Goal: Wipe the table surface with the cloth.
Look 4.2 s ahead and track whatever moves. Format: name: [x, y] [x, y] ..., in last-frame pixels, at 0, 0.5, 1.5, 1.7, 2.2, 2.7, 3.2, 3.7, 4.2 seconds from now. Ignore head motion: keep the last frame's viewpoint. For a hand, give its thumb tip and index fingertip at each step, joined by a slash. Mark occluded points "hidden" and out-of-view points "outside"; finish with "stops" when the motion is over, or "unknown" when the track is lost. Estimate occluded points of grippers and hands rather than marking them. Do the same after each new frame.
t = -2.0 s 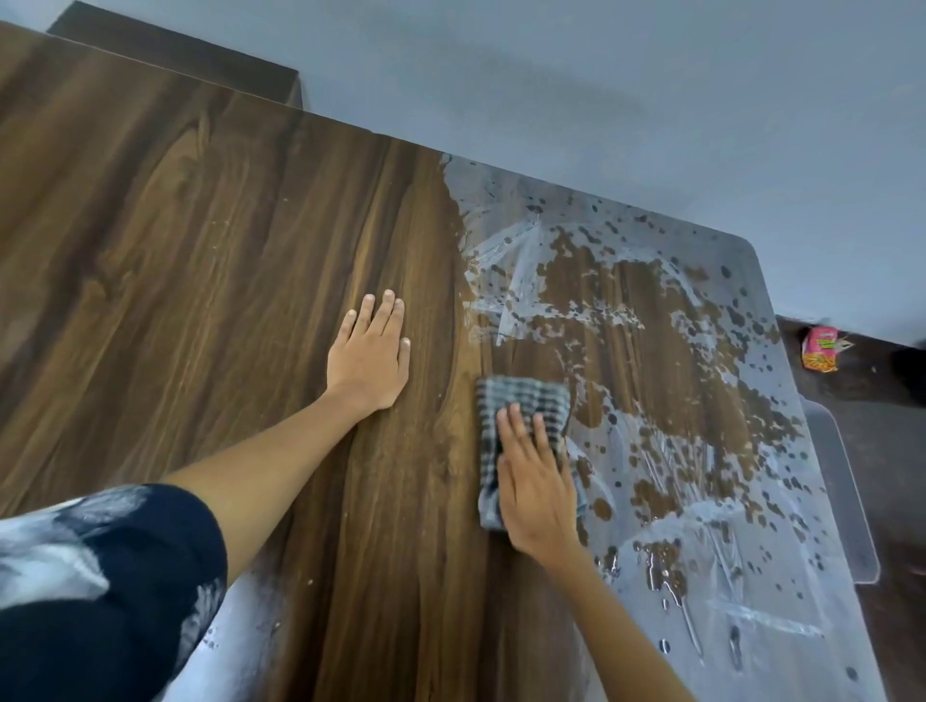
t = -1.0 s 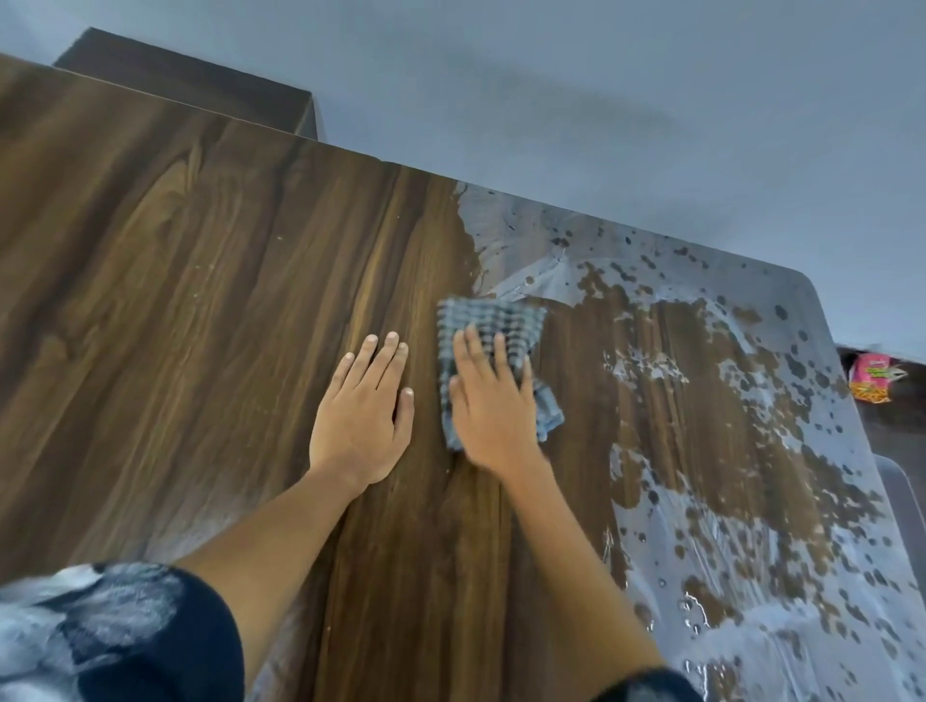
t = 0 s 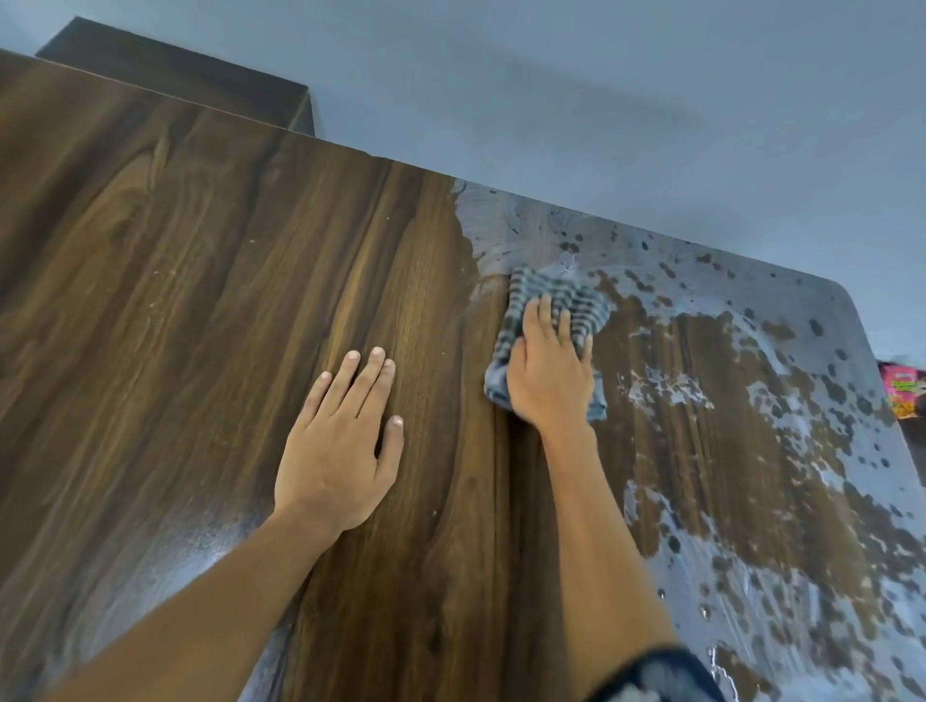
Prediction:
blue-grey checkered cloth: [551, 344] [528, 386] [511, 248] [495, 314] [515, 259] [522, 244] [523, 272] [483, 262] [464, 242]
right hand: [522, 333]/[537, 295] [508, 382]/[513, 334] [468, 241]/[487, 207] [457, 318]/[464, 273] [472, 256]/[480, 219] [482, 235]/[501, 204] [490, 269]/[503, 229] [455, 267]/[452, 225] [426, 250]/[414, 210]

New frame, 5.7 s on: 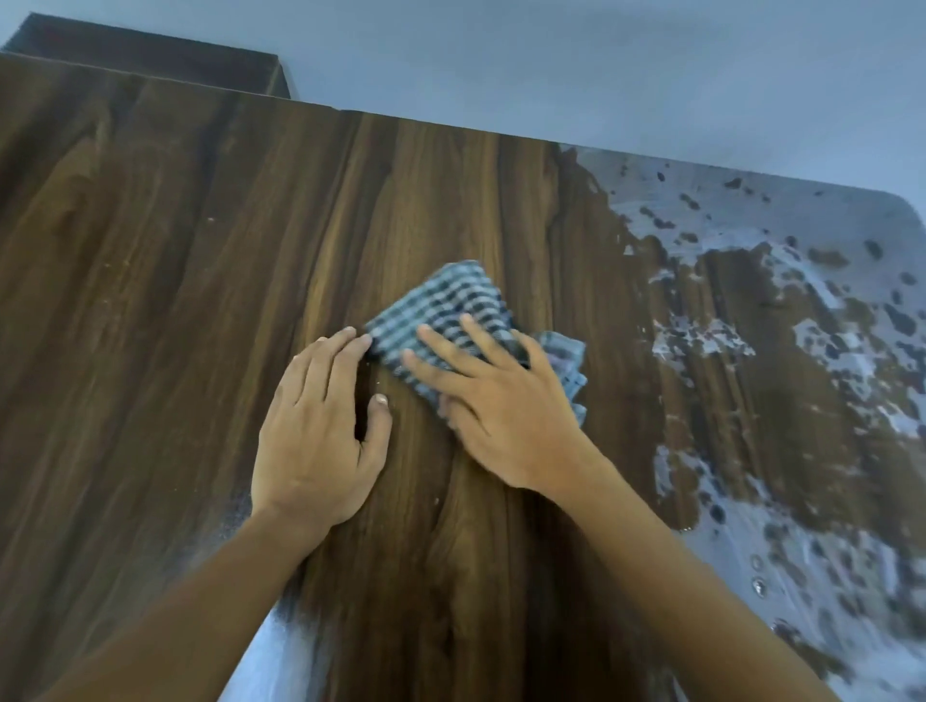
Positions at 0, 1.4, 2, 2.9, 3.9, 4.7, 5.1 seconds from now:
blue-grey checkered cloth: [470, 350] [600, 601] [505, 653] [631, 564] outside outside outside
left hand: [376, 394]/[360, 343] [378, 524]/[360, 440] [336, 587]/[305, 487] [324, 661]/[290, 558] outside outside outside
right hand: [445, 391]/[407, 347] [555, 601]/[563, 506] [454, 693]/[449, 597] [560, 548]/[583, 476] outside outside outside

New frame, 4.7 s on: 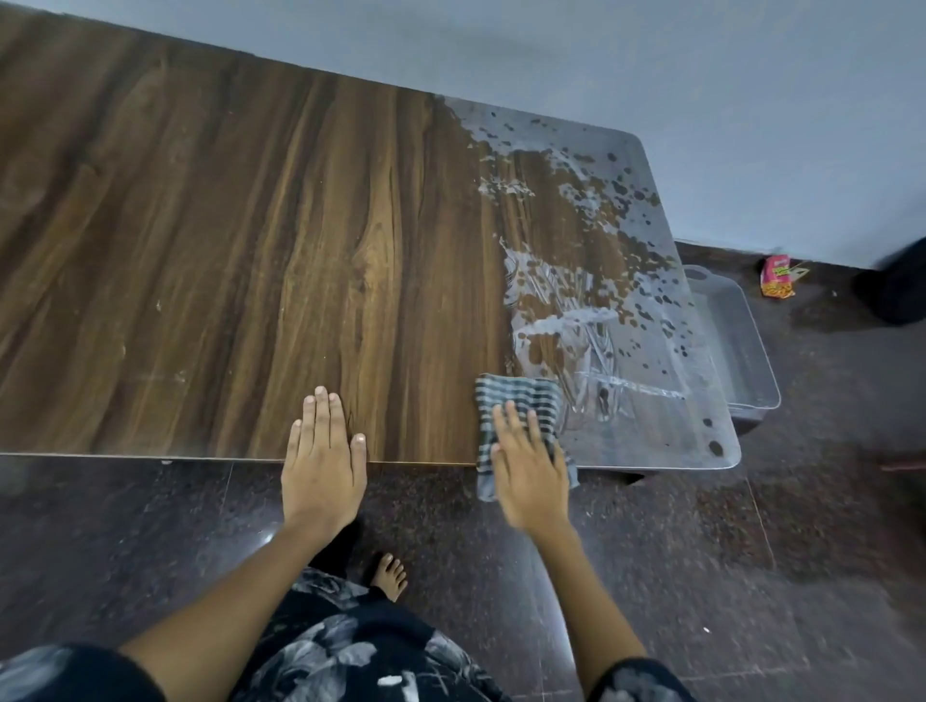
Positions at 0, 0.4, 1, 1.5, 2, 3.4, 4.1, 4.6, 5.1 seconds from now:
blue-grey checkered cloth: [522, 434] [502, 461] [547, 408] [557, 343] [502, 331] [524, 406] [562, 342] [510, 181] [522, 178]
left hand: [357, 440]/[324, 402] [427, 460]/[402, 420] [476, 430]/[473, 397] [460, 363]/[457, 333] [438, 394]/[417, 359] [485, 449]/[467, 420] [484, 337]/[460, 312] [473, 209]/[447, 193] [458, 168]/[439, 151]
right hand: [499, 439]/[500, 402] [485, 482]/[478, 441] [512, 406]/[511, 372] [524, 332]/[525, 307] [469, 344]/[465, 312] [494, 422]/[487, 391] [535, 336]/[537, 312] [489, 175]/[491, 154] [503, 174]/[502, 162]

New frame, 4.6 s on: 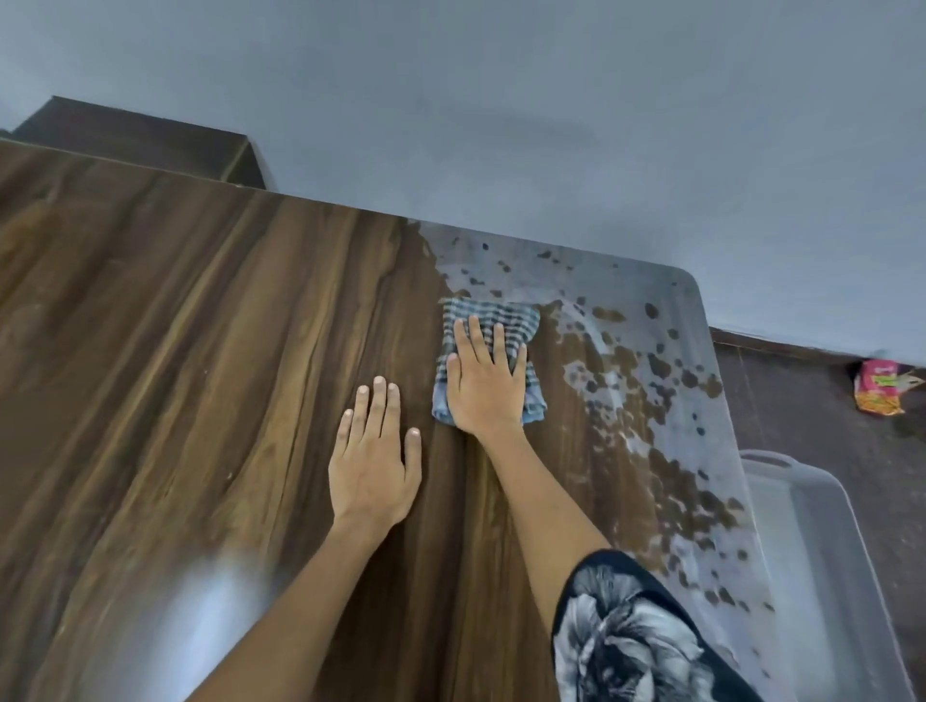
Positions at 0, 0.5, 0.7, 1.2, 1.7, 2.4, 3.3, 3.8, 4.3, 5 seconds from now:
blue-grey checkered cloth: [488, 360] [506, 355] [469, 294] [473, 265] [471, 297] [444, 252] [472, 311] [484, 313] [479, 315] [471, 332]
left hand: [412, 426]/[386, 385] [406, 349]/[388, 313] stops
right hand: [454, 354]/[464, 318] [477, 352]/[483, 323] [431, 291]/[442, 260] [436, 259]/[450, 228] [434, 271]/[451, 252] [404, 234]/[420, 209] [439, 313]/[436, 284] [442, 322]/[441, 292] [432, 318]/[432, 285] [439, 334]/[441, 298]

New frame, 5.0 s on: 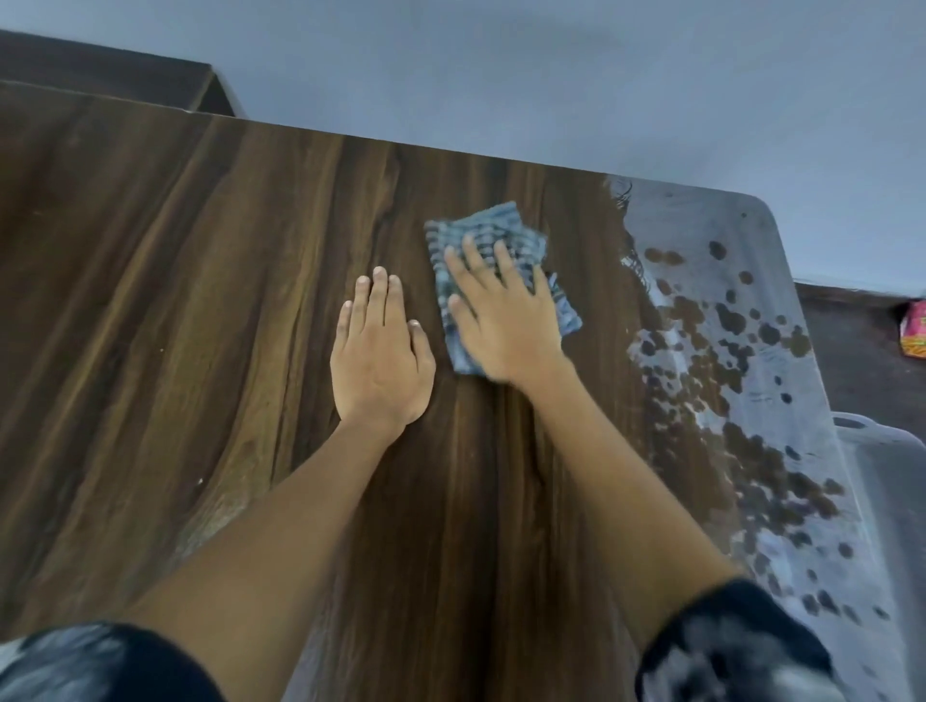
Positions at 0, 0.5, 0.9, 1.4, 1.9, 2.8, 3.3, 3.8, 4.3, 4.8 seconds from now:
blue-grey checkered cloth: [495, 288] [558, 328] [618, 470] [616, 616] outside outside outside outside outside [692, 428]
left hand: [410, 318]/[387, 272] [405, 321]/[394, 284] [405, 419]/[399, 369] [393, 593]/[389, 525] [393, 604]/[390, 531] outside/[365, 662] outside outside [626, 669]/[607, 587] [605, 399]/[595, 341]
right hand: [454, 293]/[455, 246] [503, 323]/[518, 275] [570, 460]/[577, 403] [582, 628]/[576, 549] outside/[524, 654] outside/[462, 650] outside outside outside [637, 431]/[638, 376]

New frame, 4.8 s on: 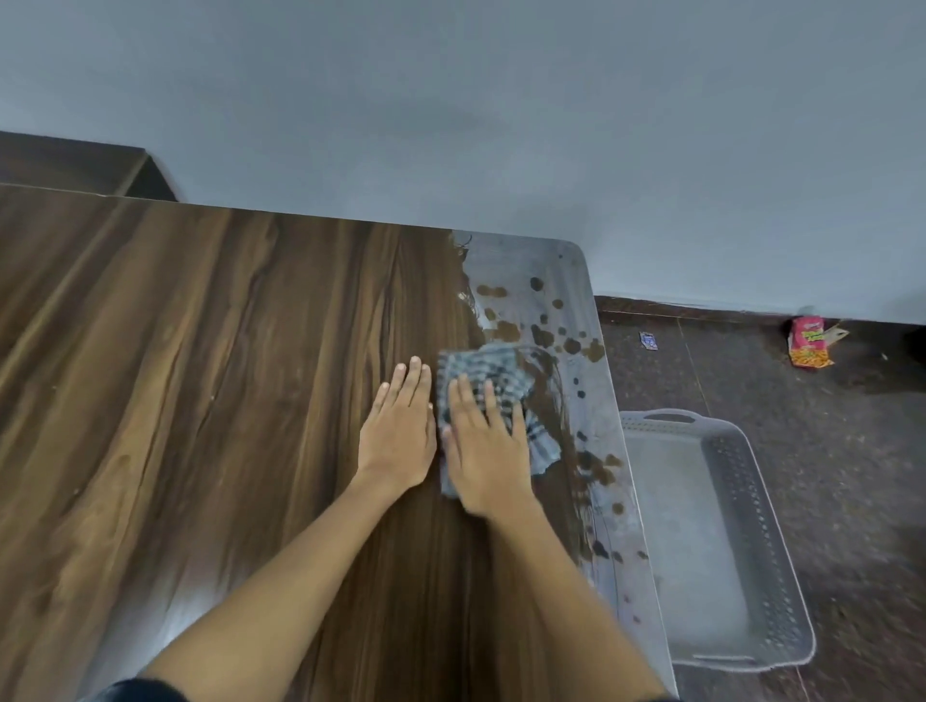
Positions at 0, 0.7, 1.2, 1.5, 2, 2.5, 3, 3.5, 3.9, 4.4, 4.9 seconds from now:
blue-grey checkered cloth: [493, 417] [502, 368] [483, 316] [494, 252] [525, 258] [562, 283] [544, 311] [532, 395] [502, 405] [520, 446] [527, 502]
left hand: [427, 400]/[420, 356] [426, 289]/[421, 258] [426, 289]/[421, 259] [424, 293]/[420, 259] [419, 297]/[421, 270] [418, 298]/[418, 269] [420, 296]/[418, 268] [420, 326]/[419, 295] [422, 429]/[424, 390] [413, 513]/[407, 472] [398, 567]/[394, 515]
right hand: [448, 422]/[456, 381] [473, 372]/[473, 344] [458, 324]/[454, 291] [457, 246]/[472, 219] [489, 248]/[503, 224] [532, 277]/[545, 251] [516, 310]/[520, 280] [504, 403]/[501, 372] [452, 417]/[457, 380] [466, 452]/[468, 407] [492, 517]/[487, 473]

